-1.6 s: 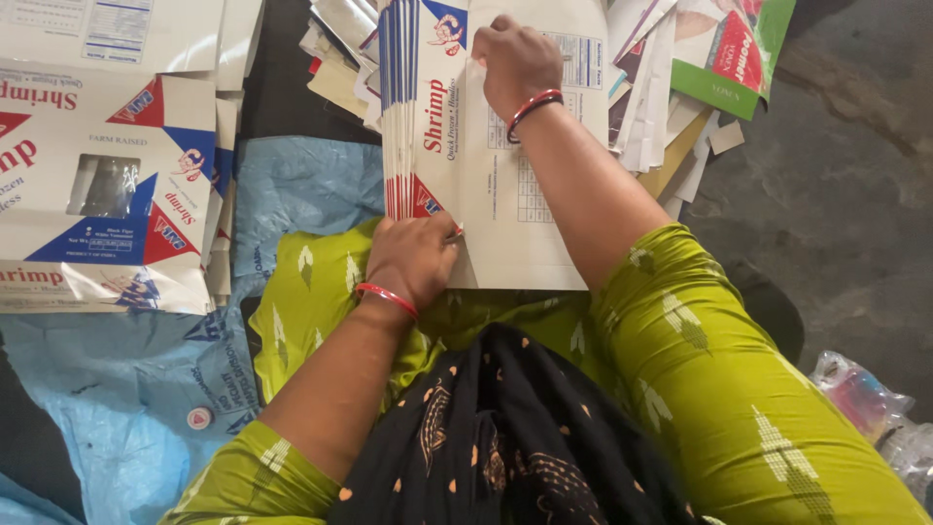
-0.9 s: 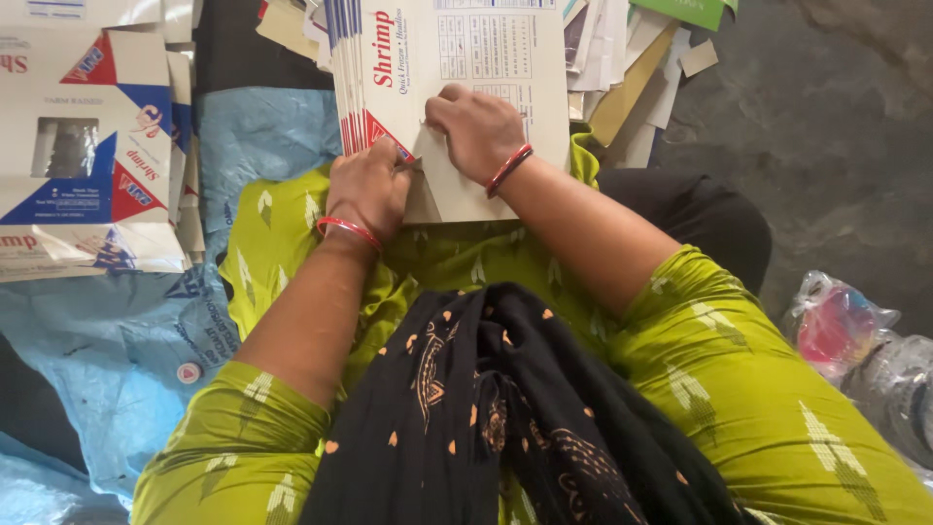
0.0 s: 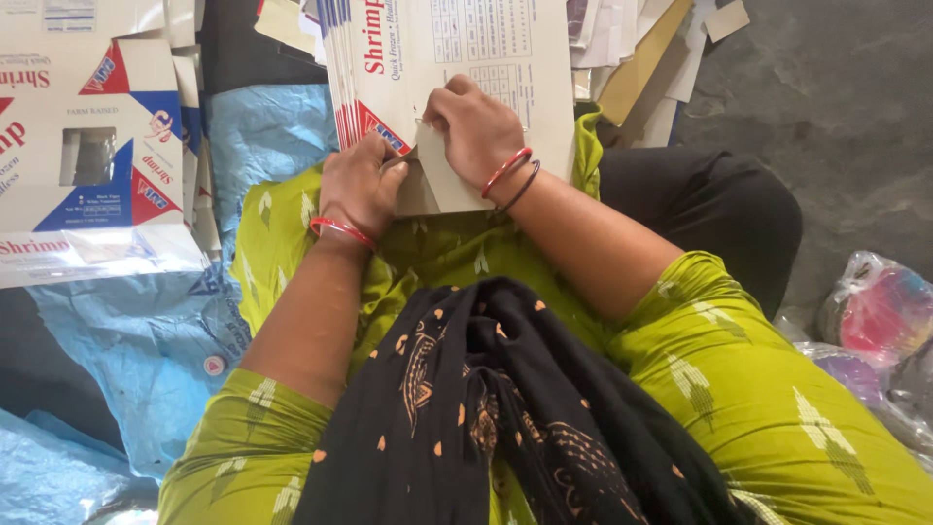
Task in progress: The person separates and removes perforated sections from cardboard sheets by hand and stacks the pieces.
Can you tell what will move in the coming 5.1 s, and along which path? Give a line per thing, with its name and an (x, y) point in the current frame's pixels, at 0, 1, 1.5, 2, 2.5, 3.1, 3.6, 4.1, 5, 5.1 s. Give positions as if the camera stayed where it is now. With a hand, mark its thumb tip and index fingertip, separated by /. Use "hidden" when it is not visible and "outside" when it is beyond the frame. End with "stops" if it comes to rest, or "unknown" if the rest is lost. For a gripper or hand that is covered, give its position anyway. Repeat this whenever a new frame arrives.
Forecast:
thin metal pick tool: hidden hidden hidden hidden hidden (426, 145) (426, 140) (419, 150) (416, 117) (414, 113)
left hand: (403, 166)/(389, 160) (402, 164)/(389, 160) (398, 164)/(385, 160) (393, 160)/(383, 157) (402, 166)/(392, 165) (409, 171)/(395, 169) (404, 174)/(388, 173) (385, 184)/(360, 161) (387, 152)/(394, 120) (391, 153)/(404, 142)
right hand: (442, 117)/(431, 119) (448, 117)/(436, 115) (439, 129)/(433, 132) (447, 125)/(440, 127) (443, 133)/(434, 132) (448, 137)/(444, 136) (445, 134)/(440, 133) (442, 140)/(433, 141) (440, 123)/(432, 117) (439, 123)/(432, 112)

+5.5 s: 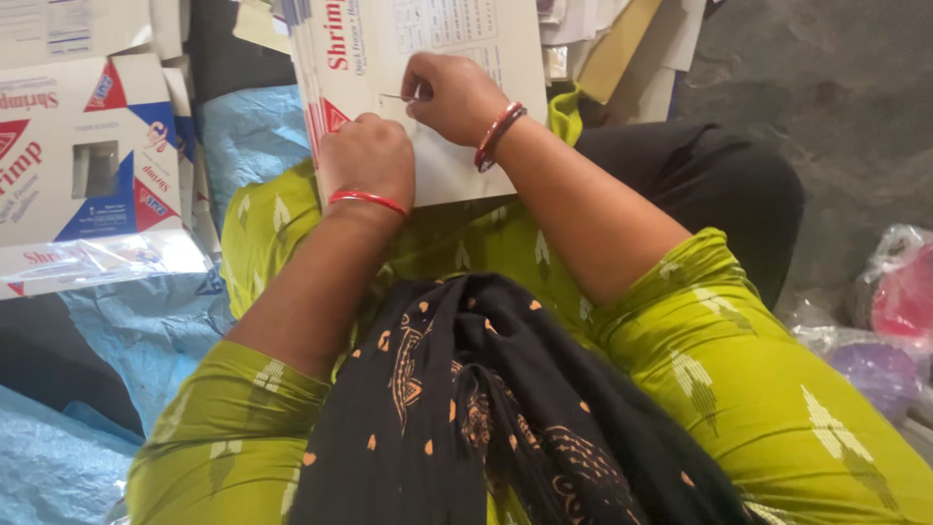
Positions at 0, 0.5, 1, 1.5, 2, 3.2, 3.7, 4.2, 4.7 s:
thin metal pick tool: (397, 96) (413, 90) (420, 90) (391, 117) (378, 95) (376, 122) (400, 94) (385, 104) hidden
left hand: (387, 148)/(386, 149) (403, 157)/(401, 165) (403, 165)/(400, 173) (374, 155)/(363, 149) (363, 141)/(363, 138) (371, 154)/(368, 149) (378, 154)/(370, 155) (346, 143)/(344, 127) (306, 112)/(318, 105)
right hand: (412, 110)/(414, 92) (423, 105)/(427, 96) (425, 109)/(427, 98) (390, 193)/(410, 122) (380, 154)/(400, 101) (385, 174)/(399, 138) (403, 132)/(410, 129) (398, 132)/(391, 123) (371, 158)/(372, 120)

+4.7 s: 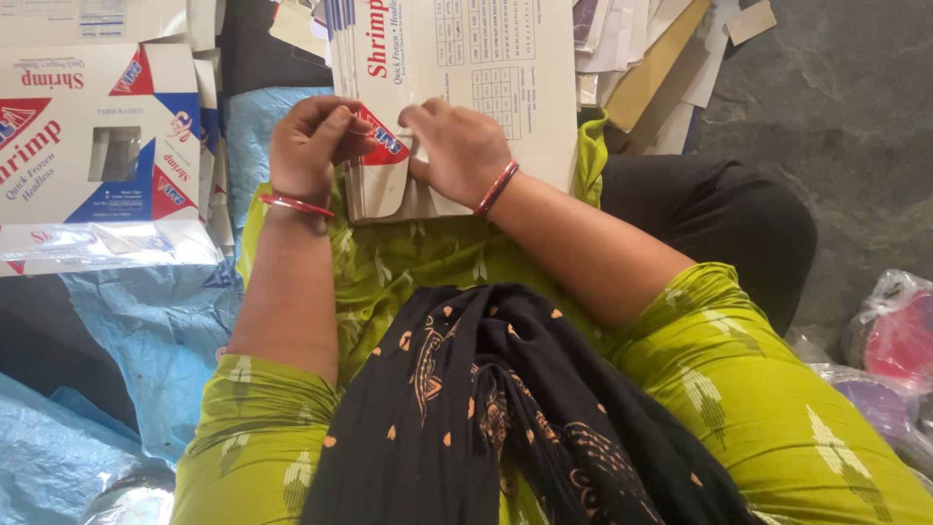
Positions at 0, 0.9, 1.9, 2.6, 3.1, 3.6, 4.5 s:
left hand: (347, 116)/(357, 110) (377, 135)/(350, 89) (429, 218)/(400, 132) (387, 167)/(373, 108) (391, 149)/(376, 100) (379, 95)/(363, 108) (374, 85)/(364, 105)
right hand: (406, 162)/(410, 127) (421, 163)/(415, 139) (456, 113)/(445, 100) (438, 125)/(433, 125) (436, 109)/(429, 111) (444, 103)/(439, 106) (443, 145)/(441, 144)

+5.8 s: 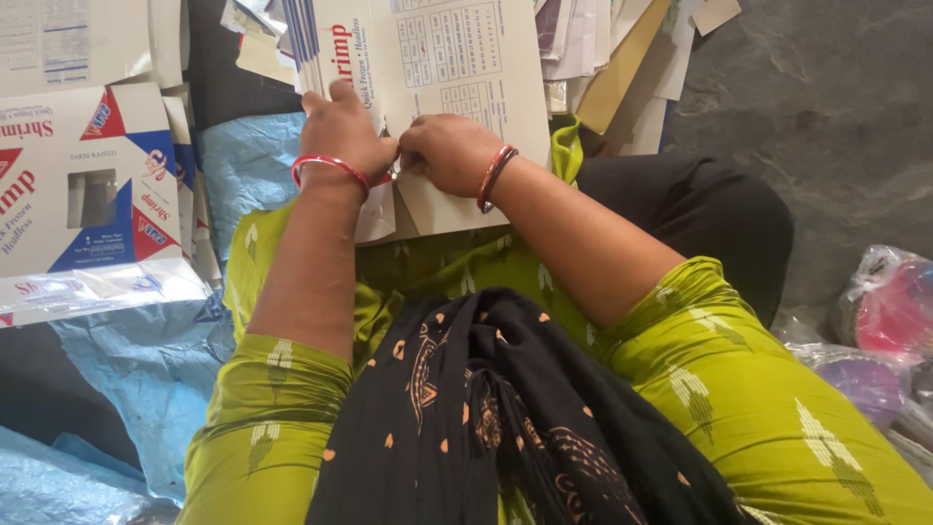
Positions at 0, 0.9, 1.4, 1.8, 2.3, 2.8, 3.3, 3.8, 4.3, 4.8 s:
stack of flat shrimp carton sheets: (420, 88) (437, 91) (443, 92) (438, 97) (441, 98) (444, 95) (445, 90) (438, 85) (442, 81) (422, 76)
left hand: (390, 142)/(335, 95) (383, 150)/(372, 146) (422, 146)/(384, 149) (391, 151)/(373, 143) (393, 150)/(377, 145) (398, 154)/(382, 150) (402, 149)/(394, 140) (398, 153)/(393, 139) (395, 146)/(391, 135) (390, 153)/(388, 133)
right hand: (414, 165)/(410, 164) (428, 127)/(422, 124) (428, 121)/(426, 116) (432, 122)/(426, 121) (424, 114)/(427, 110) (422, 88)/(420, 87) (424, 56)/(421, 60) outside outside outside

